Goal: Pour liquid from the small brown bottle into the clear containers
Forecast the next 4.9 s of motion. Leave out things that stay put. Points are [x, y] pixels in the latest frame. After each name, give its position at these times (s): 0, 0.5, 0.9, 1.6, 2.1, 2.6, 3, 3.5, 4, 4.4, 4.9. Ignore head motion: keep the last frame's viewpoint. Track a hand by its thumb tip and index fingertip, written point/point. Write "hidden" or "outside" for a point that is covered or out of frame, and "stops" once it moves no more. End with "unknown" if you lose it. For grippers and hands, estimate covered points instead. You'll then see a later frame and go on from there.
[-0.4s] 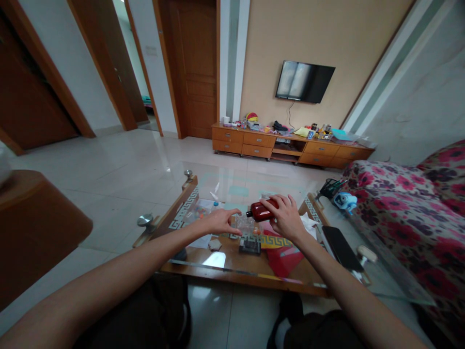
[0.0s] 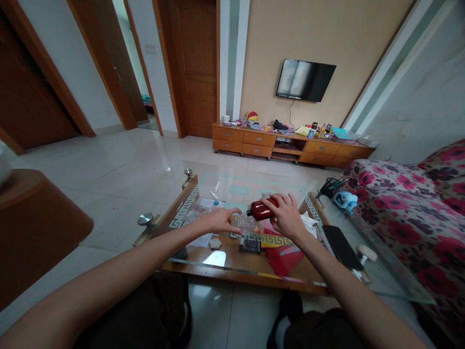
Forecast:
small brown bottle: [263, 208] [263, 208] [263, 209] [263, 209] [263, 208] [262, 207] [261, 208] [259, 207] [256, 206] [251, 204] [247, 205]
right hand: [274, 216]/[262, 200] [274, 216]/[262, 200] [274, 216]/[262, 199] [275, 215]/[262, 199] [275, 215]/[261, 199] [274, 213]/[260, 199] [273, 212]/[258, 199] [272, 211]/[256, 199] [265, 209]/[250, 200] [259, 208]/[245, 200] [252, 207]/[239, 202]

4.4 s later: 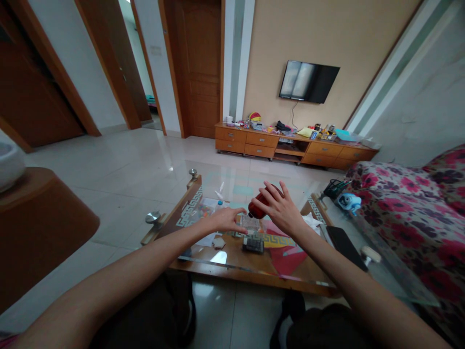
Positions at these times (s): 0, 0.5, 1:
right hand: [266, 208]/[254, 200] [261, 207]/[247, 202] [255, 209]/[243, 204]

